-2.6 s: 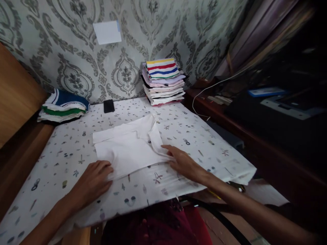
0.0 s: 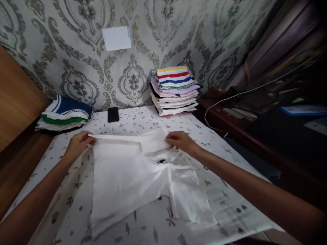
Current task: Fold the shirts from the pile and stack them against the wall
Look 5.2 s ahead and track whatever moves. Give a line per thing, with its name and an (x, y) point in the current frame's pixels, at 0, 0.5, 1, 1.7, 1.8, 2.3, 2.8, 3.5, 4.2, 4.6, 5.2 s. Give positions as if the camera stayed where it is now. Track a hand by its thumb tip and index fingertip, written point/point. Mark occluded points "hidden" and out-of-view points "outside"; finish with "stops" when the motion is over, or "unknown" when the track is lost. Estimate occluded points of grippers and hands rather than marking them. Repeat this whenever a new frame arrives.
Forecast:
white shirt with black logo: (138, 174) (136, 165) (139, 167) (141, 169) (142, 170) (147, 174) (139, 167) (140, 161) (135, 161) (137, 152) (135, 163)
right hand: (165, 140)/(166, 141) (144, 112)/(146, 113) (185, 155)/(185, 156) (200, 204)/(206, 208) (203, 206)/(212, 213) (206, 183)/(216, 196) (175, 142)/(174, 144) (177, 142)/(174, 141) (147, 137)/(147, 129) (124, 178)/(123, 168) (100, 239)/(95, 243)

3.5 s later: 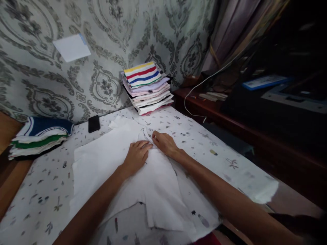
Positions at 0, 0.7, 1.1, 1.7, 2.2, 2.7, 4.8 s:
white shirt with black logo: (120, 167) (121, 167) (119, 158) (116, 169) (114, 174) (114, 175) (123, 170)
left hand: (147, 151)/(153, 146) (95, 154)/(89, 147) (91, 158)/(86, 150) (90, 162)/(85, 153) (85, 186)/(79, 175) (98, 241)/(105, 214) (80, 150)/(81, 147)
right hand: (155, 138)/(152, 139) (127, 140)/(127, 132) (102, 189)/(102, 178) outside outside (172, 236)/(170, 233) (114, 118)/(117, 117)

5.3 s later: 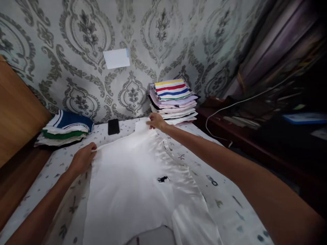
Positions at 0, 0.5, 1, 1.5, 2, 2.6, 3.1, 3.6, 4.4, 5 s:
white shirt with black logo: (138, 180) (136, 188) (136, 190) (138, 192) (139, 189) (139, 186) (139, 186) (142, 186) (140, 188) (144, 191)
left hand: (94, 151)/(96, 151) (91, 163)/(95, 161) (89, 164)/(94, 162) (86, 167)/(91, 169) (117, 162)/(113, 152) (107, 163)/(98, 154) (99, 168)/(92, 158) (135, 159)/(137, 154) (156, 164)/(164, 164) outside/(113, 239)
right hand: (146, 124)/(148, 120) (160, 159)/(160, 156) (165, 165)/(163, 164) (166, 171)/(166, 173) (147, 147)/(148, 140) (153, 146)/(156, 138) (178, 149)/(176, 143) (167, 136)/(161, 134) (164, 138)/(162, 137) (202, 189)/(197, 178)

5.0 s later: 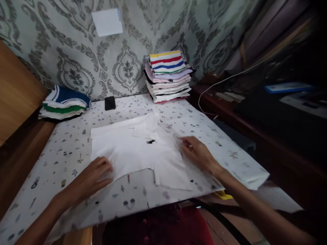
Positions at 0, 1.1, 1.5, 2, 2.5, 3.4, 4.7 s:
white shirt with black logo: (135, 146) (129, 138) (131, 139) (130, 139) (132, 138) (128, 138) (128, 139)
left hand: (110, 175)/(112, 173) (97, 148)/(96, 147) (101, 149)/(97, 147) (101, 151)/(97, 149) (98, 154)/(94, 150) (90, 155)/(89, 150) (152, 141)/(149, 130)
right hand: (181, 145)/(179, 139) (167, 114)/(168, 118) (176, 135)/(178, 139) (178, 141)/(178, 143) (175, 139)/(177, 142) (154, 119)/(154, 121) (151, 130)/(149, 123)

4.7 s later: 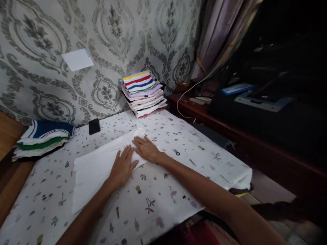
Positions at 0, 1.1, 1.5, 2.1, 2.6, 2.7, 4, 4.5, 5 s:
white shirt with black logo: (112, 163) (115, 160) (116, 160) (125, 154) (125, 154) (126, 154) (127, 152) (125, 152) (124, 152)
left hand: (137, 160)/(134, 149) (71, 161)/(71, 159) (76, 160)/(72, 159) (114, 137)/(110, 140) (112, 139)/(113, 140) (114, 138)/(114, 140) (110, 146)/(113, 145) (112, 164)/(114, 156) (117, 174)/(120, 168)
right hand: (134, 148)/(132, 142) (81, 212)/(82, 207) (82, 200)/(79, 201) (119, 174)/(120, 171) (122, 170)/(123, 168) (123, 169)/(124, 167) (118, 164)/(122, 170) (126, 163)/(125, 165) (125, 157)/(123, 151)

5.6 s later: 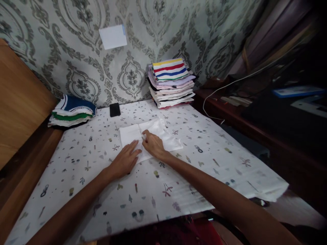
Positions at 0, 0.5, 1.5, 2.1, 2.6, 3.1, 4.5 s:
left hand: (137, 157)/(142, 152) (134, 157)/(138, 154) (120, 130)/(120, 130) (121, 128)/(120, 128) (111, 142)/(113, 142) (122, 178)/(133, 165) (125, 179)/(132, 166)
right hand: (145, 141)/(143, 134) (133, 140)/(131, 134) (130, 134)/(130, 127) (130, 135)/(131, 127) (130, 135)/(131, 127) (123, 144)/(123, 137) (123, 145)/(124, 137)

